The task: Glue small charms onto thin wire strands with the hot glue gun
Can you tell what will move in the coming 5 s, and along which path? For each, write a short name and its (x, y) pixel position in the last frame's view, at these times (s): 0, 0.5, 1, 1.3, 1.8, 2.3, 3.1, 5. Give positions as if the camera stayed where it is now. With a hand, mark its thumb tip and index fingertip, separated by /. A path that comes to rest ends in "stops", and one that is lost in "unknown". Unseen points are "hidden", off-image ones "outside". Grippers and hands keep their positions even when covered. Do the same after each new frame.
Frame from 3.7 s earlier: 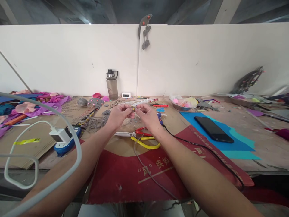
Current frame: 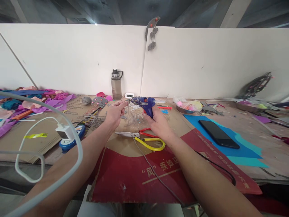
blue hot glue gun: (145, 103) (150, 101) (156, 115) (163, 117) (163, 117) (163, 117) (163, 117) hidden
small gray yarn charm with trailing strand: (128, 101) (126, 101) (129, 101) (135, 106) (137, 106) (137, 107) (139, 111) (117, 97)
left hand: (129, 102)/(127, 105) (128, 102)/(124, 104) (129, 102)/(128, 104) (133, 107)/(133, 106) (136, 106)/(134, 108) (138, 106)/(135, 108) (137, 112)/(137, 112) (118, 95)/(116, 97)
right hand: (145, 113)/(143, 106) (146, 112)/(146, 108) (154, 114)/(160, 115) (138, 108)/(143, 105) (138, 107)/(140, 109) (139, 106)/(140, 107) (140, 112)/(140, 112) (151, 114)/(152, 121)

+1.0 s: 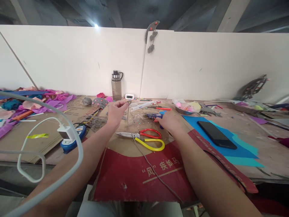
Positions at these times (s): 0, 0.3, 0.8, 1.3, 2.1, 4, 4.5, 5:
blue hot glue gun: (156, 116) (163, 118) (163, 118) (163, 118) (163, 118) hidden hidden (147, 102)
small gray yarn charm with trailing strand: (130, 102) (135, 107) (137, 107) (138, 108) (139, 112) (118, 98) (126, 101) (125, 103)
left hand: (130, 103)/(129, 105) (134, 108)/(134, 107) (137, 107)/(134, 109) (138, 107)/(136, 109) (137, 113)/(137, 113) (119, 96)/(117, 98) (128, 102)/(126, 103) (127, 103)/(124, 106)
right hand: (154, 115)/(160, 116) (138, 109)/(143, 106) (139, 108)/(140, 110) (140, 107)/(140, 108) (141, 112)/(140, 113) (152, 115)/(152, 122) unknown

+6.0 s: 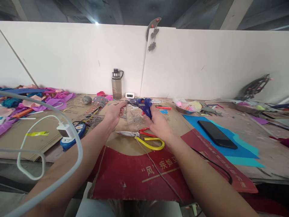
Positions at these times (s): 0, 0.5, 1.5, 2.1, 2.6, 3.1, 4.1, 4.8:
blue hot glue gun: (144, 104) (144, 105) (165, 119) stops
small gray yarn charm with trailing strand: (127, 102) (126, 102) (137, 108) (138, 107) (138, 107) (140, 108) (140, 111) (140, 116)
left hand: (129, 103)/(124, 105) (128, 103)/(124, 105) (135, 108)/(135, 107) (138, 107)/(136, 107) (137, 108)/(136, 108) (141, 108)/(139, 109) (140, 112)/(139, 112) (139, 118)/(140, 116)
right hand: (145, 114)/(143, 107) (145, 115)/(143, 109) (140, 108)/(144, 106) (140, 107)/(140, 109) (140, 107)/(140, 109) (142, 107)/(141, 108) (141, 111)/(141, 112) (143, 117)/(141, 116)

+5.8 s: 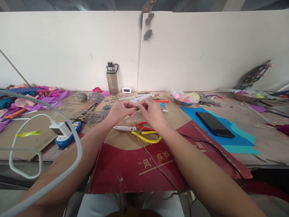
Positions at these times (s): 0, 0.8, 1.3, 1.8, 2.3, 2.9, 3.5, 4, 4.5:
blue hot glue gun: hidden hidden (153, 109) (145, 93) (143, 94) (144, 94) (143, 95) (141, 97) (140, 97)
small gray yarn charm with trailing strand: (137, 108) (130, 99) (129, 99) (121, 94) stops
left hand: (137, 109)/(136, 109) (131, 99)/(129, 99) (129, 98)/(126, 97) (123, 95)/(120, 93) (123, 95)/(121, 93) stops
right hand: (140, 105)/(140, 107) (142, 102)/(141, 111) (153, 111)/(156, 112) (144, 106)/(143, 103) (142, 106)/(142, 102) (142, 105)/(142, 102) (142, 106)/(141, 96) (142, 106)/(140, 98) (141, 107)/(140, 99)

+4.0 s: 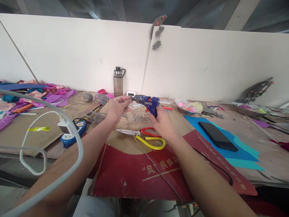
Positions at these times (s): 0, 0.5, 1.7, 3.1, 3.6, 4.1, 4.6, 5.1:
blue hot glue gun: (149, 102) (148, 103) (160, 113) (166, 118) stops
small gray yarn charm with trailing strand: (131, 98) (130, 98) (134, 102) (142, 106) (143, 107) stops
left hand: (133, 100)/(131, 98) (132, 99)/(130, 98) (135, 103)/(134, 102) (143, 108)/(141, 107) (144, 110)/(142, 108) (145, 109)/(142, 110) (147, 109)/(143, 109) (146, 112)/(142, 110)
right hand: (149, 112)/(147, 103) (148, 112)/(147, 104) (157, 114)/(165, 117) (146, 105)/(145, 109) (146, 104)/(147, 110) stops

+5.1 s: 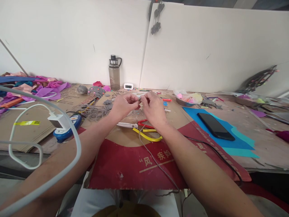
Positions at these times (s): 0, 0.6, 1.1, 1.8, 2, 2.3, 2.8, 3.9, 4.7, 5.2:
blue hot glue gun: (163, 109) (163, 109) (163, 109) (163, 109) (163, 109) (163, 109) (163, 109) hidden (164, 85) (162, 83)
small gray yarn charm with trailing strand: (140, 101) (138, 101) (137, 98) (140, 99) (140, 99) (138, 100) (127, 91) (128, 90) (125, 87) (123, 85)
left hand: (142, 103)/(138, 102) (138, 103)/(137, 103) (138, 99)/(135, 99) (141, 101)/(139, 100) (141, 101)/(139, 102) (139, 100)/(137, 102) (129, 91)/(127, 93) (127, 90)/(127, 92) (126, 89)/(124, 90) (123, 87)/(122, 88)
right hand: (143, 96)/(144, 102) (141, 97)/(143, 103) (140, 100)/(140, 102) (142, 99)/(143, 101) (142, 101)/(143, 103) (140, 102)/(141, 101) (136, 111)/(134, 114) unknown

